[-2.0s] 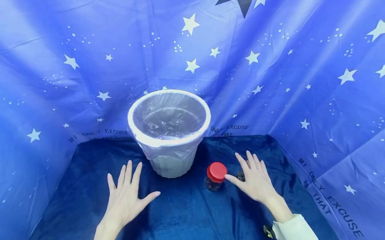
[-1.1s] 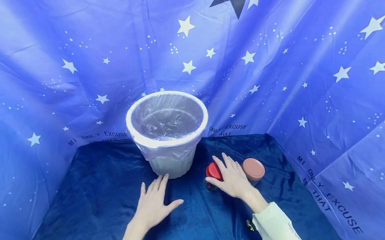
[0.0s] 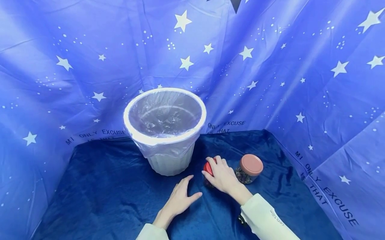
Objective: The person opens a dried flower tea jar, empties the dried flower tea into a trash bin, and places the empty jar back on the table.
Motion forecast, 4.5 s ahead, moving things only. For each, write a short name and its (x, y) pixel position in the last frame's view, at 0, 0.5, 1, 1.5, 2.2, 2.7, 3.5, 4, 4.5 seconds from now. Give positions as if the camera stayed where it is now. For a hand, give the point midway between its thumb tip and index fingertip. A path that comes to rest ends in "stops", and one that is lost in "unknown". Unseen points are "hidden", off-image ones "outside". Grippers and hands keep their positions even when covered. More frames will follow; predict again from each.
clear plastic jar: (209, 180) (196, 186) (191, 190) (192, 191) (196, 194) (197, 194) (199, 196) (197, 201) (195, 192)
red jar lid: (211, 169) (200, 175) (194, 180) (194, 179) (200, 181) (201, 182) (204, 184) (205, 188) (200, 181)
dried flower tea: (208, 183) (194, 190) (190, 193) (191, 194) (196, 198) (197, 199) (199, 200) (196, 203) (194, 196)
left hand: (202, 184) (203, 185) (201, 185) (200, 188) (202, 192) (204, 193) (209, 196) (212, 201) (203, 189)
right hand: (209, 166) (199, 172) (192, 178) (195, 177) (201, 182) (203, 183) (207, 184) (206, 185) (201, 179)

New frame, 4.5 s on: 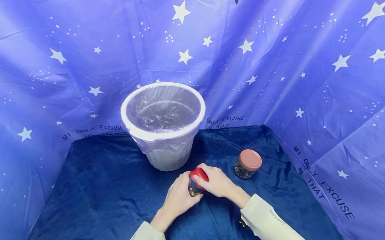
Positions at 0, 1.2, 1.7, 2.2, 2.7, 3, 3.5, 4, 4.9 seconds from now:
left hand: (201, 184) (200, 188) (205, 192) (206, 191) (199, 183) (198, 182) (199, 184) (202, 187) (204, 187)

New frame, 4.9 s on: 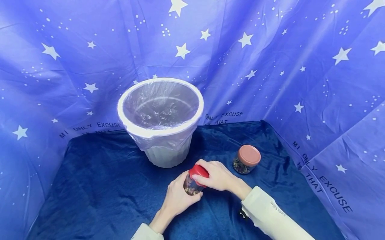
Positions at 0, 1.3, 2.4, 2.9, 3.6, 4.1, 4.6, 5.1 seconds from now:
clear plastic jar: (192, 185) (188, 182) (173, 183) stops
red jar lid: (199, 173) (208, 163) (212, 168) stops
dried flower tea: (191, 190) (186, 190) (171, 189) stops
left hand: (203, 183) (196, 182) (183, 181) stops
right hand: (199, 173) (211, 164) (214, 168) (214, 167) (220, 150) (224, 133) (225, 120) (222, 103)

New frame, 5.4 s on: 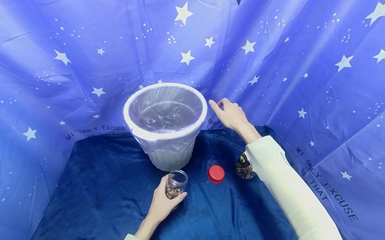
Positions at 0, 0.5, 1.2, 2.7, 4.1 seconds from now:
clear plastic jar: (176, 185) (175, 184) (168, 184) (114, 143) (123, 106)
dried flower tea: (173, 193) (172, 191) (166, 191) (115, 151) (115, 112)
left hand: (185, 185) (184, 183) (177, 183) (124, 138) (129, 104)
right hand: (219, 103) (209, 104) (209, 108) stops

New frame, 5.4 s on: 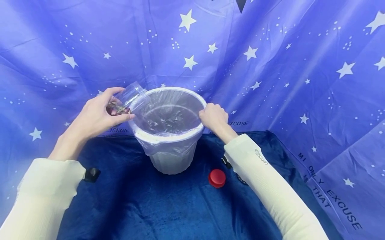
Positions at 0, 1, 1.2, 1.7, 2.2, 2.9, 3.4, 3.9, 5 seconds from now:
clear plastic jar: (128, 102) (137, 106) (138, 106) (139, 108) (141, 111) (145, 113) (146, 114) (147, 114) (149, 116)
dried flower tea: (118, 109) (127, 111) (129, 112) (136, 114) (139, 116) (142, 117) (144, 117) stops
left hand: (133, 102) (139, 106) (140, 107) (142, 109) (142, 111) (145, 112) (146, 113) stops

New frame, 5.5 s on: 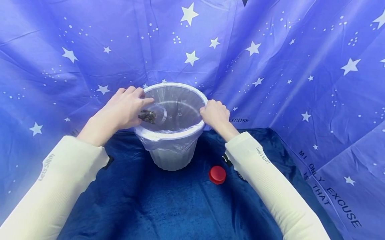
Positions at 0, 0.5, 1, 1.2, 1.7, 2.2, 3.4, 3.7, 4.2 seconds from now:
clear plastic jar: (151, 113) (151, 113) (152, 113) (153, 114) (155, 111) (151, 103) (154, 115) (155, 113) (154, 109)
left hand: (150, 111) (150, 110) (151, 110) (153, 109) (153, 108) (151, 103) (154, 111) (155, 107) (154, 101)

